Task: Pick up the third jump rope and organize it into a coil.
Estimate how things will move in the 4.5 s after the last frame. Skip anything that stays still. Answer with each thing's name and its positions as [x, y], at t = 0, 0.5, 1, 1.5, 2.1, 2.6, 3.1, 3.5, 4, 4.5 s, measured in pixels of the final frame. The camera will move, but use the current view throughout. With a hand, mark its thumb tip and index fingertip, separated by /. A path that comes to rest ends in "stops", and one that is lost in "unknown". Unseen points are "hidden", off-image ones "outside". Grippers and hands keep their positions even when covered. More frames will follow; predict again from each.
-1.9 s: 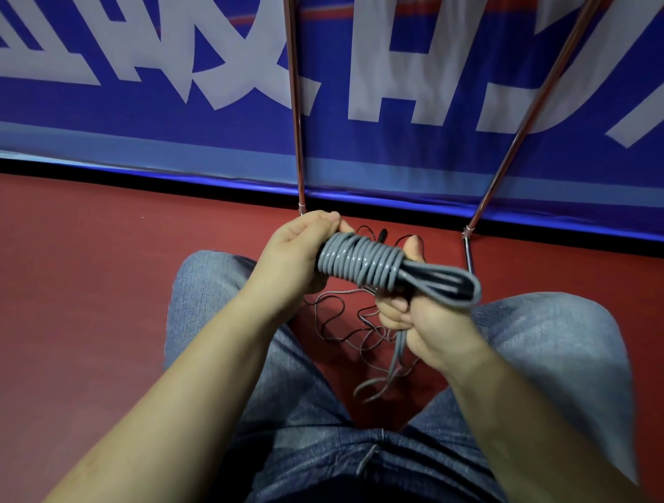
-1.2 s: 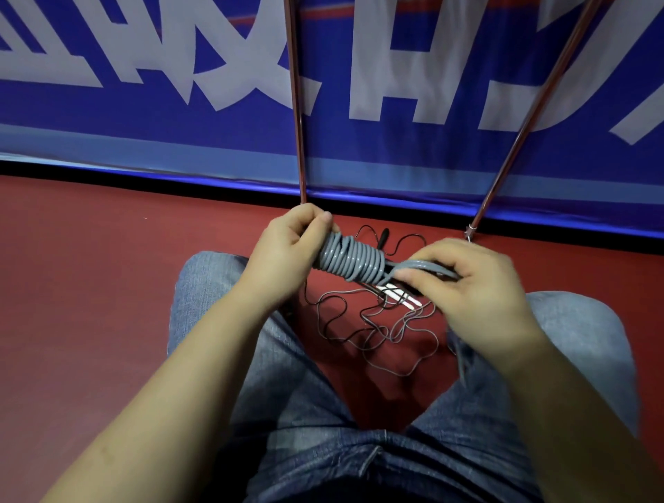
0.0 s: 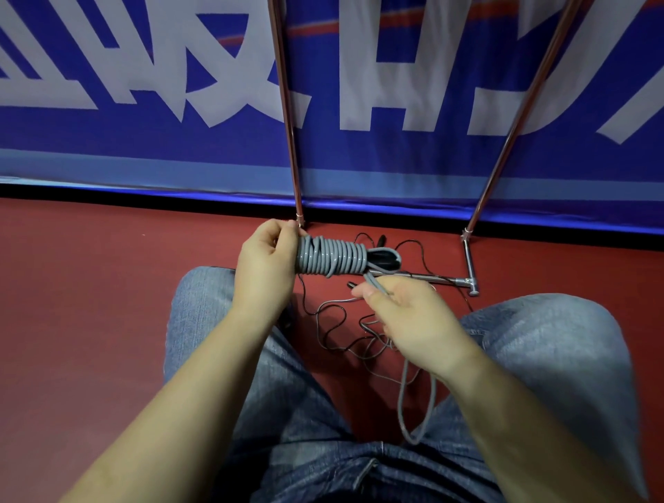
gray jump rope with black handles: [337, 257] [345, 279] [363, 263] [364, 259] [375, 234] [386, 136] [350, 137] [404, 174] [412, 190] [390, 206]
left hand: [290, 220]/[305, 241] [325, 224]/[328, 246] [321, 223]/[331, 248] [318, 233]/[329, 256] [361, 257]/[376, 272] [411, 180]/[394, 158] [406, 147]/[378, 143] [394, 224]/[389, 200] [439, 236]/[434, 220] [429, 224]/[410, 215]
right hand: [359, 285]/[351, 303] [377, 296]/[380, 303] [411, 234]/[409, 277] [396, 245]/[394, 287] [415, 216]/[421, 266] [393, 112]/[394, 139] [440, 93]/[434, 129] [431, 125]/[442, 126] [454, 119]/[431, 170] [415, 166]/[409, 187]

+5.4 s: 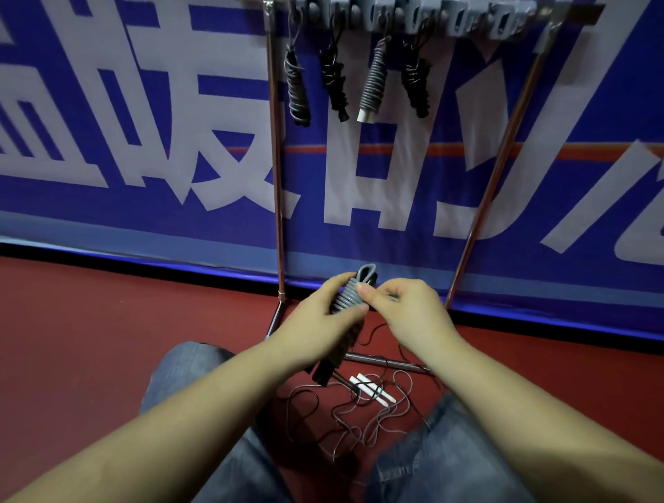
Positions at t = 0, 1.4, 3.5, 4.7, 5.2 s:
gray jump rope with black handles: [348, 306] [317, 318] [320, 297] [351, 297] [353, 296]
left hand: [365, 301]/[360, 273] [345, 298]/[341, 311] [345, 272]/[351, 295] [358, 269]/[367, 279] [358, 264]/[369, 274]
right hand: [357, 281]/[371, 307] [337, 307]/[350, 303] [355, 286]/[352, 292] [357, 271]/[360, 255] [364, 269]/[368, 263]

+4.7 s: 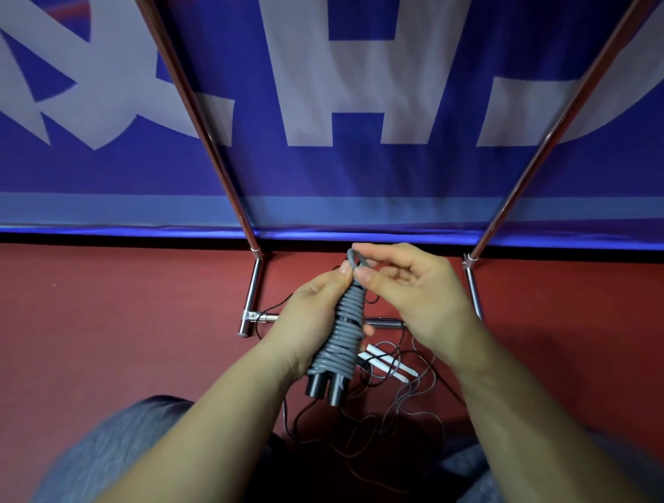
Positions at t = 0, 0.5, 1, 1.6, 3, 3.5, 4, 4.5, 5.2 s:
gray jump rope with black handles: [343, 332] [348, 325] [348, 324] [352, 283] [441, 288] [499, 83] hidden outside outside
left hand: [354, 261]/[373, 278] [353, 253]/[377, 270] [360, 262]/[376, 271] [369, 286]/[366, 262] [482, 309]/[461, 300] unknown
right hand: [352, 271]/[353, 241] [366, 260]/[373, 249] [364, 259]/[365, 241] [366, 273]/[364, 268] [472, 189]/[472, 231] unknown

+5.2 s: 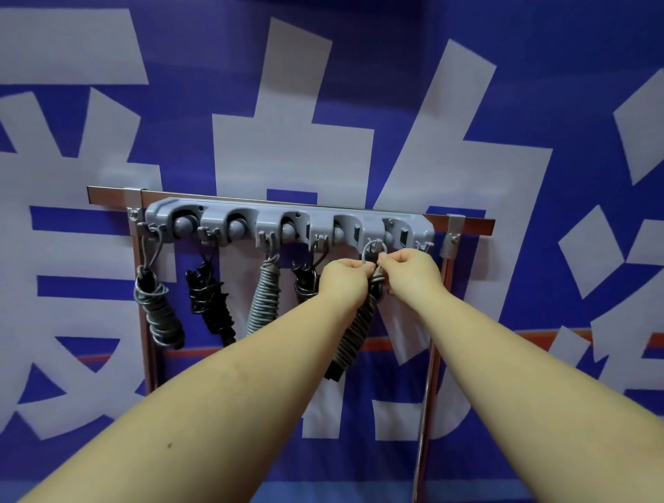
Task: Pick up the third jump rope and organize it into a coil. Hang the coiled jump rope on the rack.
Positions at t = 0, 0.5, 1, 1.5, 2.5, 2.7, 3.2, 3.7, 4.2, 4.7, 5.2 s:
gray jump rope with black handles: [355, 327] [370, 318] [373, 309] stops
left hand: [370, 267]/[376, 270] [361, 288]/[365, 272] [280, 390]/[293, 372] outside outside outside outside outside outside outside unknown
right hand: [380, 251]/[378, 272] [363, 277]/[379, 259] [281, 383]/[286, 377] outside outside outside outside outside outside outside outside

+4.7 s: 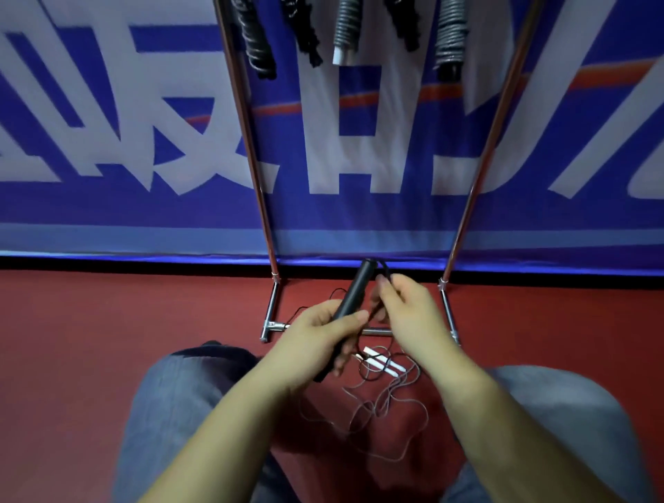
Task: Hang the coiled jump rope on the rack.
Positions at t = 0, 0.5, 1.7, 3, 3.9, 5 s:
black jump rope: [351, 306] [284, 332] [270, 361] [274, 350] [279, 353] [270, 357]
left hand: [367, 315]/[362, 324] [310, 300]/[293, 344] [298, 323]/[307, 329] [301, 314]/[319, 317] [311, 321]/[320, 335] [297, 316]/[309, 332]
right hand: [376, 278]/[371, 300] [373, 312]/[364, 335] [307, 384]/[308, 399] [334, 359]/[333, 375] [329, 363]/[327, 354] [324, 380]/[326, 389]

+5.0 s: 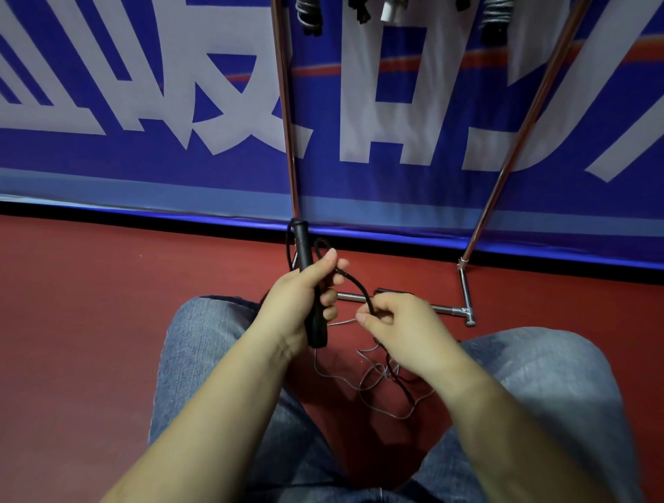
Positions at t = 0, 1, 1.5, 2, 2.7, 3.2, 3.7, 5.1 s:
black jump rope: [310, 285] [330, 303] [308, 297] [316, 301] [325, 305] [302, 295] [333, 304] [324, 307]
left hand: [337, 250]/[347, 265] [360, 285]/[368, 301] [331, 258]/[342, 272] [346, 264]/[352, 277] [353, 279]/[363, 293] [323, 259]/[336, 265] [366, 305]/[364, 312] [356, 289]/[362, 304]
right hand: [355, 312]/[356, 320] [383, 274]/[379, 270] [351, 327]/[356, 327] [361, 305]/[367, 311] [379, 274]/[372, 280] [357, 311]/[361, 322] [406, 254]/[396, 259] [379, 284]/[372, 280]

